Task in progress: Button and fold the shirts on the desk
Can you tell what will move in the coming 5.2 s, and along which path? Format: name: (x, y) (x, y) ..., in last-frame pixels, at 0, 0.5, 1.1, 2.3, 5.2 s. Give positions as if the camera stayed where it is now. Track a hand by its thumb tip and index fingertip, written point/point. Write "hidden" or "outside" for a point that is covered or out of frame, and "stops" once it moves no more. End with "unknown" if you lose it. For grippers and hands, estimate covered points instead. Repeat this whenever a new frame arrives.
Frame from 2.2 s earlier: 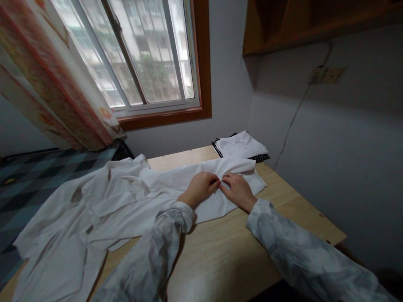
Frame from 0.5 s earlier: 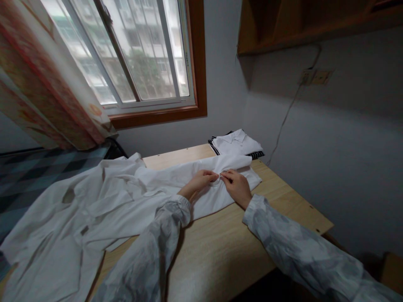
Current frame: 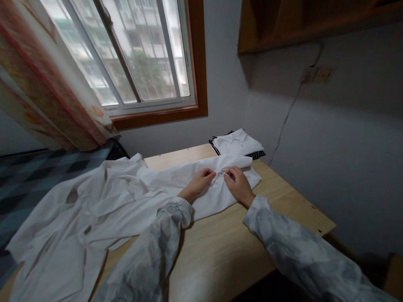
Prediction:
white button-up shirt: (193, 184) (190, 190) (165, 205) (160, 196) (65, 207)
left hand: (217, 175)/(214, 178) (204, 185)/(203, 186) (111, 220)/(94, 219) unknown
right hand: (225, 176)/(224, 178) (231, 167)/(230, 170) (189, 177)/(187, 175) (168, 181)/(169, 179) (233, 158)/(234, 155)

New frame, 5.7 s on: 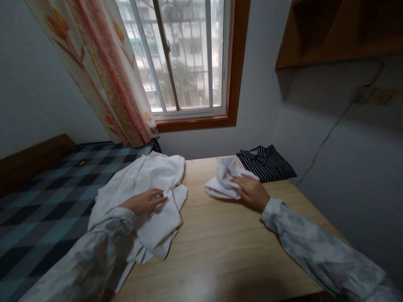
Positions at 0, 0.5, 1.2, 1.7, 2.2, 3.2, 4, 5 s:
white button-up shirt: (150, 191) (132, 191) stops
white button-up shirt: (229, 181) (213, 193) (202, 195) (192, 195) (195, 192) (195, 197) (219, 188) (223, 190)
left hand: (168, 200)/(165, 197) (205, 189)/(193, 188) (193, 180)/(195, 174) (175, 175)/(171, 174) (165, 178)/(159, 177) unknown
right hand: (236, 189)/(230, 183) (228, 201)/(220, 195) (216, 183)/(214, 173) (212, 188)/(215, 185) (222, 179)/(227, 180) (227, 190)/(226, 191) (258, 164)/(263, 164) (203, 194)/(204, 197)

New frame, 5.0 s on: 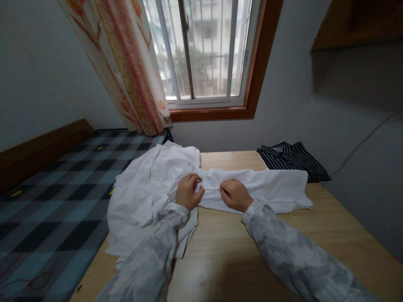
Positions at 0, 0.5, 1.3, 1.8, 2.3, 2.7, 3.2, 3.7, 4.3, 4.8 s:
left hand: (200, 188)/(202, 182) (204, 187)/(199, 183) (206, 187)/(203, 190) (202, 187)/(204, 186) (203, 186)/(203, 185) (205, 186)/(205, 184) (207, 187)/(207, 187) (210, 192)/(211, 192) (193, 180)/(194, 177) (202, 184)/(200, 181)
right hand: (221, 190)/(222, 193) (228, 195)/(231, 198) (208, 189)/(206, 188) (205, 191)/(204, 188) (208, 184)/(209, 186) (208, 183)/(210, 186) (209, 184)/(211, 186) (211, 181)/(213, 184) (220, 193)/(221, 191) (211, 184)/(212, 186)

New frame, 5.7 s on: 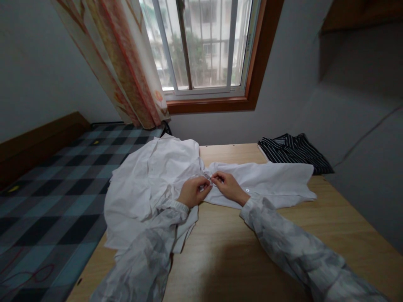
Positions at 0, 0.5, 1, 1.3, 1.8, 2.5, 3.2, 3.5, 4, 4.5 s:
left hand: (211, 186)/(209, 189) (206, 186)/(204, 187) (208, 188)/(204, 190) (211, 188)/(209, 190) (228, 189)/(225, 190) (232, 192)/(232, 192) (217, 182)/(214, 188) (216, 180)/(213, 186) (243, 194)/(238, 193) (246, 191)/(241, 193)
right hand: (211, 180)/(211, 182) (225, 182)/(226, 182) (226, 189)/(225, 190) (227, 187)/(228, 189) (228, 187)/(230, 189) (232, 179)/(233, 181) (239, 184)/(240, 185) (239, 184)/(240, 185) (243, 181)/(243, 183) (241, 186)/(240, 188)

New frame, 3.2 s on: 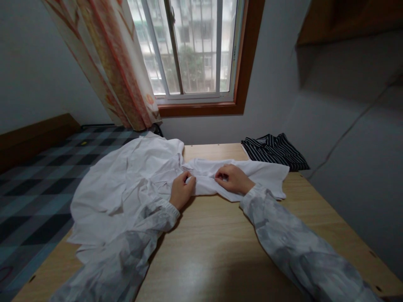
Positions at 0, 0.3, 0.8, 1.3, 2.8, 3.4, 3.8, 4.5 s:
white button-up shirt: (233, 178) (233, 178) (230, 178) (231, 177) (227, 178) stops
left hand: (193, 178)/(191, 183) (193, 176)/(190, 182) (217, 189)/(214, 188) (221, 186)/(218, 189) (210, 183)/(208, 183) (223, 191)/(221, 193) (220, 191)/(219, 191) (211, 184)/(209, 187)
right hand: (217, 180)/(217, 181) (217, 180)/(217, 181) (219, 177)/(220, 179) (217, 181)/(217, 184) (230, 184)/(232, 187) (223, 187)/(223, 189) (233, 176)/(234, 179) (249, 183)/(249, 185)

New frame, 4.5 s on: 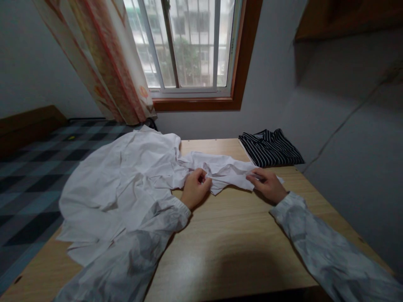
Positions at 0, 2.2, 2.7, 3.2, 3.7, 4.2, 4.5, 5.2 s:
white button-up shirt: (222, 171) (121, 170) (113, 174) (108, 179) (94, 163) stops
black striped shirt: (270, 148) (270, 148) (270, 148) (270, 148) (270, 146) (227, 163) (219, 171) (207, 166)
left hand: (208, 179)/(207, 181) (134, 129)/(126, 131) (140, 157)/(139, 156) (94, 178)/(88, 166) (162, 178)/(160, 163) (175, 169)/(173, 161) (199, 179)/(196, 169) (173, 154)/(170, 159)
right hand: (246, 177)/(246, 179) (157, 173)/(165, 156) (159, 179)/(161, 160) (223, 161)/(226, 146) (263, 158)/(260, 155) (227, 185)/(216, 181) (228, 187)/(223, 178) (248, 161)/(247, 161)

